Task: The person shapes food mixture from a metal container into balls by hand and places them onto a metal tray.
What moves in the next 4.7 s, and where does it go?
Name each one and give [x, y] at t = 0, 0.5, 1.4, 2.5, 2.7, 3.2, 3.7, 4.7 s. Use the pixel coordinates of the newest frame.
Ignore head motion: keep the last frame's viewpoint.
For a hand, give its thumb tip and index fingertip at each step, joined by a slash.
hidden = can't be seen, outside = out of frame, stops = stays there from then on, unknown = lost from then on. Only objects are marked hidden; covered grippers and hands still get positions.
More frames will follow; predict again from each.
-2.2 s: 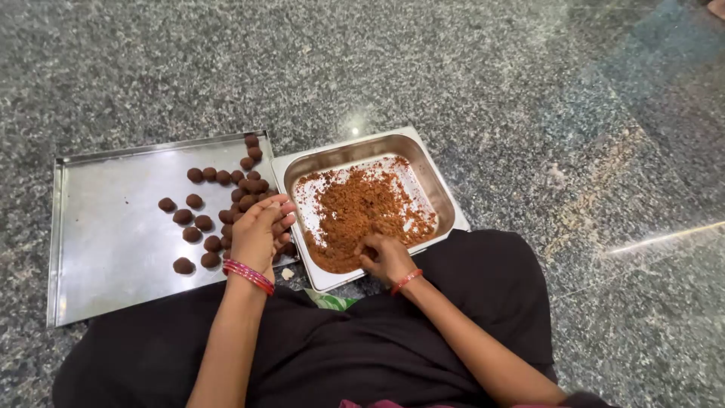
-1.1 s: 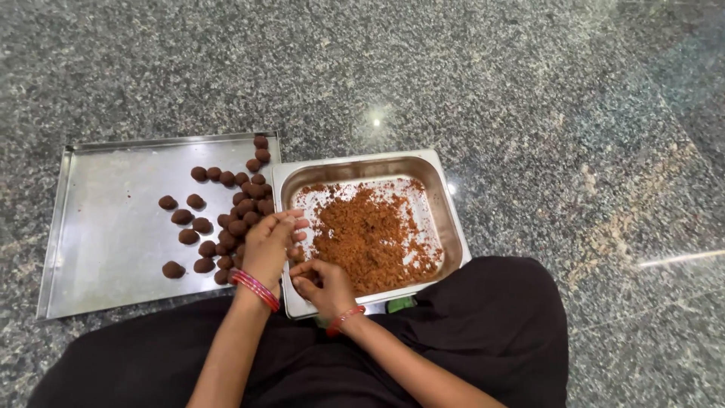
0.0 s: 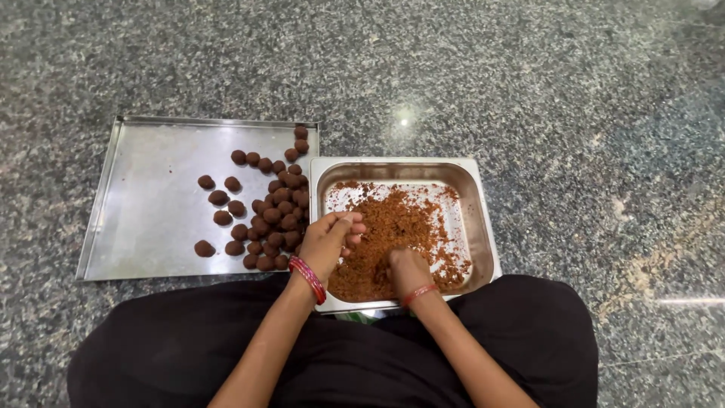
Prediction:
small lump of brown food mixture: [392, 264] [418, 249] [410, 236] [430, 239] [434, 240] [421, 235] stops
left hand: [348, 218]/[359, 219] [345, 215]/[356, 217] [347, 214]/[356, 218] [341, 216]/[351, 218] [341, 216]/[350, 218] [337, 218]/[347, 222] stops
right hand: [392, 269]/[394, 268] [410, 235]/[406, 238] [408, 218]/[403, 226] [440, 210]/[439, 242] [417, 235]/[411, 234] [426, 215]/[408, 227] [412, 226]/[405, 228] [419, 217]/[419, 241]

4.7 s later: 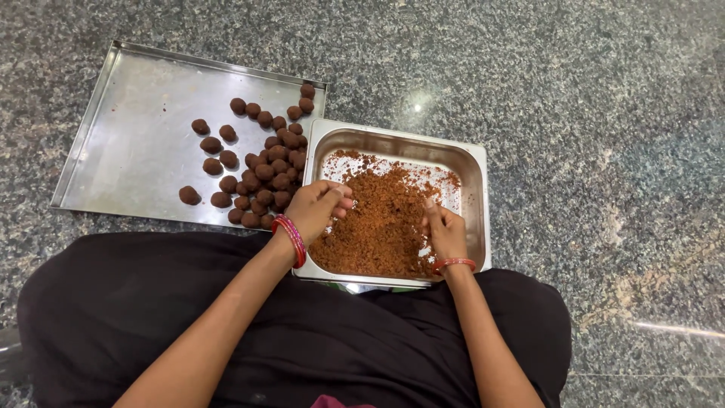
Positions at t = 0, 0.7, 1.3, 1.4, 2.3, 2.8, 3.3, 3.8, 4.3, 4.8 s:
right hand: [428, 201]/[424, 226] [443, 196]/[439, 228] [450, 194]/[447, 224] [449, 195]/[445, 225] [438, 197]/[434, 218] [439, 198]/[431, 223] [432, 198]/[427, 208] [436, 197]/[434, 223] [444, 195]/[441, 228] [434, 198]/[431, 223]

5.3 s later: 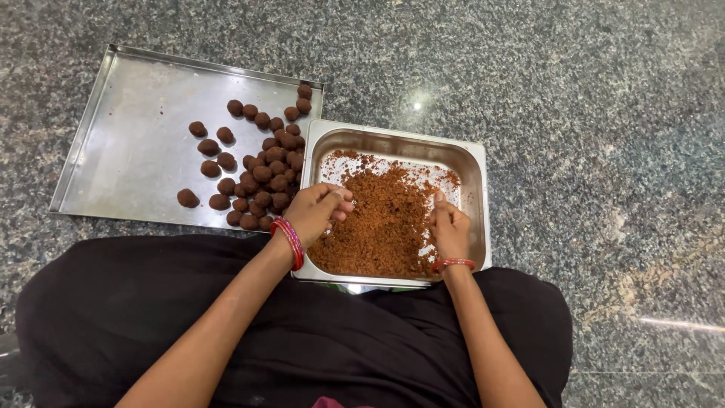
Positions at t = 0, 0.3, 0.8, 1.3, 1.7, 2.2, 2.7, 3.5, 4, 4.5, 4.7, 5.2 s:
right hand: [438, 194]/[434, 224] [429, 199]/[426, 223] [434, 196]/[429, 220] [437, 196]/[431, 220] [432, 198]/[424, 218] [419, 204]/[416, 218] [427, 199]/[420, 221] [426, 202]/[424, 228] [416, 206]/[420, 229] [431, 200]/[430, 224] [418, 205]/[414, 223] [432, 199]/[430, 229]

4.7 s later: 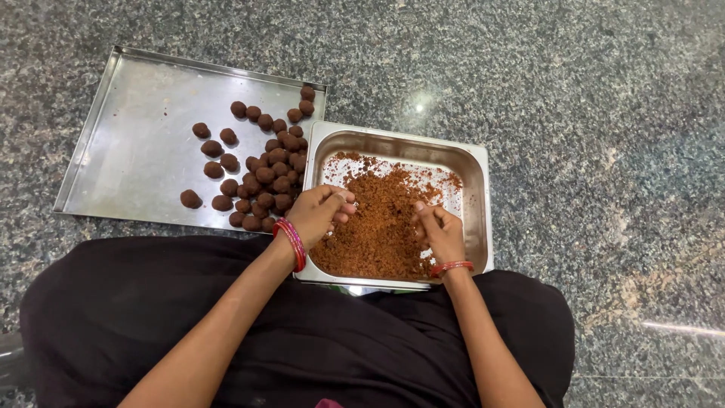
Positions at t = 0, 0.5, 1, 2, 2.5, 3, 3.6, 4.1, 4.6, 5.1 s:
right hand: [419, 204]/[415, 222] [433, 199]/[431, 228] [427, 201]/[427, 231] [419, 206]/[417, 231] [408, 210]/[410, 228] [421, 202]/[416, 224] [423, 202]/[420, 228] [416, 205]/[419, 232] [418, 205]/[418, 230] [424, 200]/[420, 224]

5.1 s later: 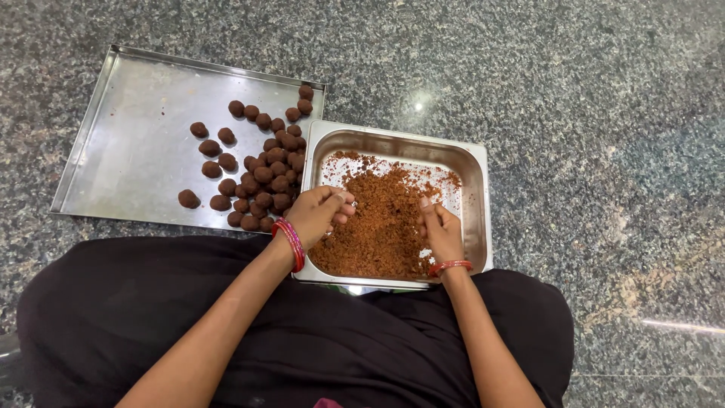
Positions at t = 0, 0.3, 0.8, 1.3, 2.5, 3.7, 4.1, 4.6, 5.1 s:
right hand: [425, 200]/[420, 224] [425, 201]/[422, 230] [427, 199]/[422, 226] [423, 201]/[423, 224] [417, 201]/[418, 229] [405, 208]/[401, 225] [420, 200]/[418, 224] [423, 199]/[421, 219] [423, 196]/[415, 217]

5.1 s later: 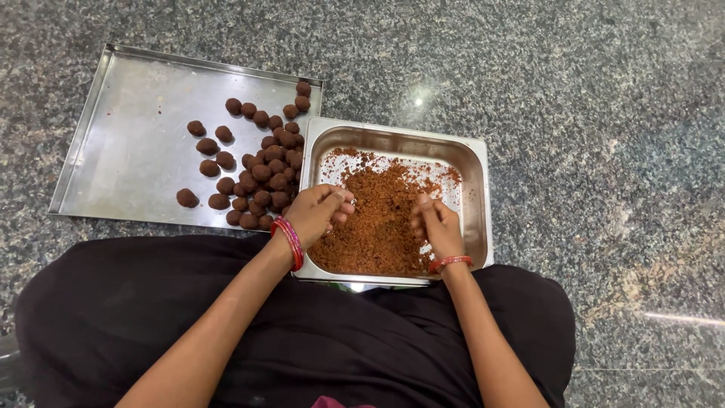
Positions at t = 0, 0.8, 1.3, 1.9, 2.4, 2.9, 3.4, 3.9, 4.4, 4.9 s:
right hand: [423, 195]/[415, 217] [425, 195]/[420, 216] [425, 199]/[423, 221] [424, 202]/[425, 221] [421, 207]/[417, 217] [428, 204]/[431, 234] [431, 202]/[429, 227] [434, 199]/[428, 224] [431, 201]/[422, 222] [426, 201]/[425, 228]

